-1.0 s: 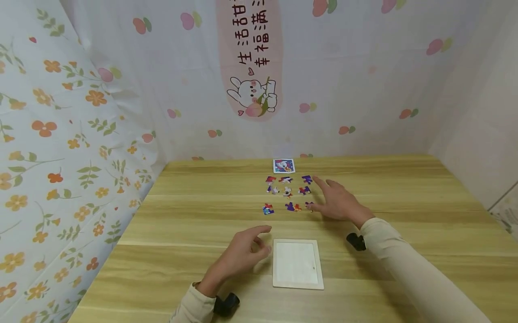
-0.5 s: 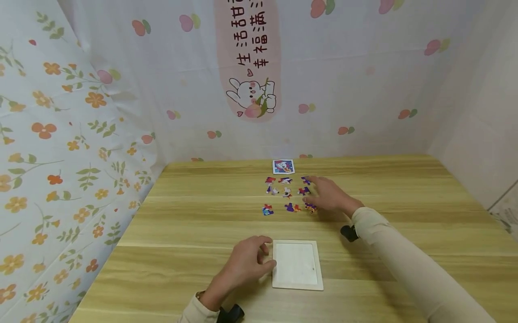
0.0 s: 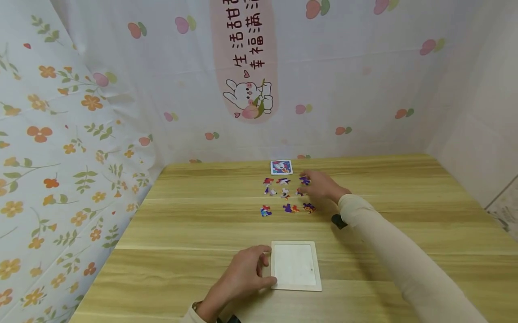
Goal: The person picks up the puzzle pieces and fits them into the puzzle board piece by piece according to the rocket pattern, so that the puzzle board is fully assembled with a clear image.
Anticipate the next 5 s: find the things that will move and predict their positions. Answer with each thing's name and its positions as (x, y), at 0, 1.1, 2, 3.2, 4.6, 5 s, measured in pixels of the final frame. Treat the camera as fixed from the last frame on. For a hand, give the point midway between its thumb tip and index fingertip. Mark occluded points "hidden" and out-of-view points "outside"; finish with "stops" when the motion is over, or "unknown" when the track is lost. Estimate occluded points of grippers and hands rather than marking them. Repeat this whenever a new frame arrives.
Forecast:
red and purple corner puzzle piece: (269, 181) (269, 181) (268, 180) (275, 179) (276, 237) (276, 237)
right hand: (302, 182) (279, 178) (272, 185) (281, 178) (281, 234) (281, 235)

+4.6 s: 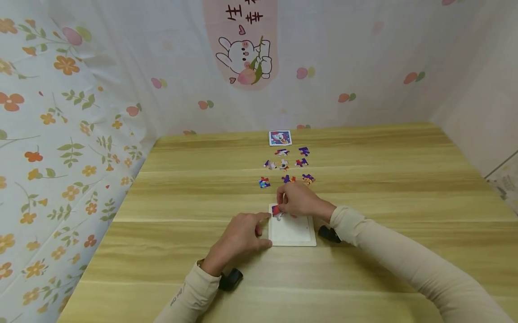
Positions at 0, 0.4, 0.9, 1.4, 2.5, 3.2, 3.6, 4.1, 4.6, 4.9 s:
purple and white edge puzzle piece: (282, 153) (282, 153) (282, 153) (282, 153) (282, 153) (282, 153) (282, 155) (286, 162) (286, 192) (290, 210)
right hand: (281, 209) (281, 209) (280, 209) (279, 193) (286, 153) (292, 154) (293, 152) (296, 158) (294, 188) (299, 205)

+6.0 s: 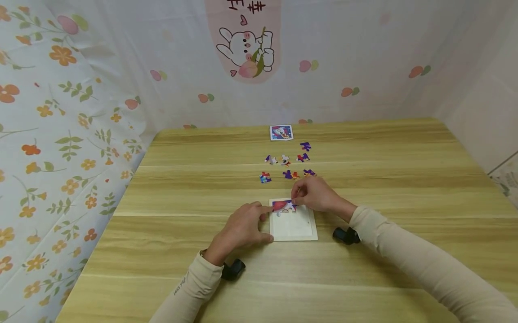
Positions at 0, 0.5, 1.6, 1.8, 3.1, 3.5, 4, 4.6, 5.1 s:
dark purple corner puzzle piece: (305, 145) (305, 145) (305, 145) (305, 145) (312, 151) (316, 158) (309, 183) (306, 196) (304, 203)
right hand: (296, 202) (295, 203) (305, 159) (308, 153) (316, 149) (322, 155) (315, 179) (312, 192) (311, 200)

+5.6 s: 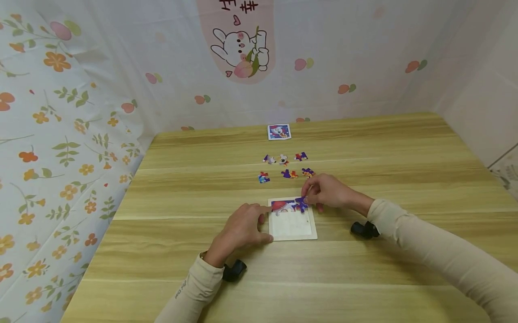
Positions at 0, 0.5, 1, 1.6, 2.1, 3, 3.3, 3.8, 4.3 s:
right hand: (307, 201) (306, 203) (305, 202) (304, 202) (301, 199) (273, 161) stops

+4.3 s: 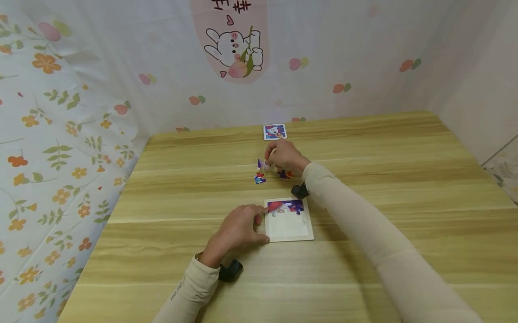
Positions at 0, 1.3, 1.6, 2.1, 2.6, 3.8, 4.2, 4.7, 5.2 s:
white puzzle piece with purple edge: (264, 165) (275, 215) stops
right hand: (269, 162) (281, 211) (280, 214) (278, 212) (279, 213) (282, 165) (283, 158) stops

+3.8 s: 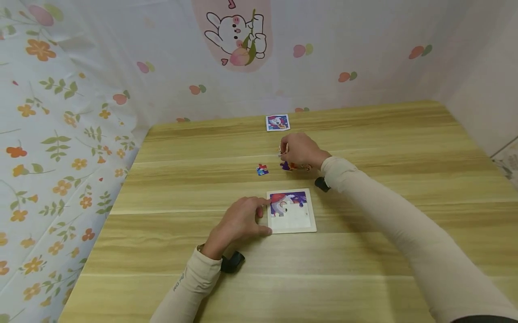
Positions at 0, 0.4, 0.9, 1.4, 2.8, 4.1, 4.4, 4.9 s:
white cartoon face puzzle piece: (282, 151) (283, 150) (283, 150) (283, 155) (289, 209) stops
right hand: (285, 157) (286, 150) (287, 152) (288, 152) (295, 204) (295, 204) (297, 193) (299, 166)

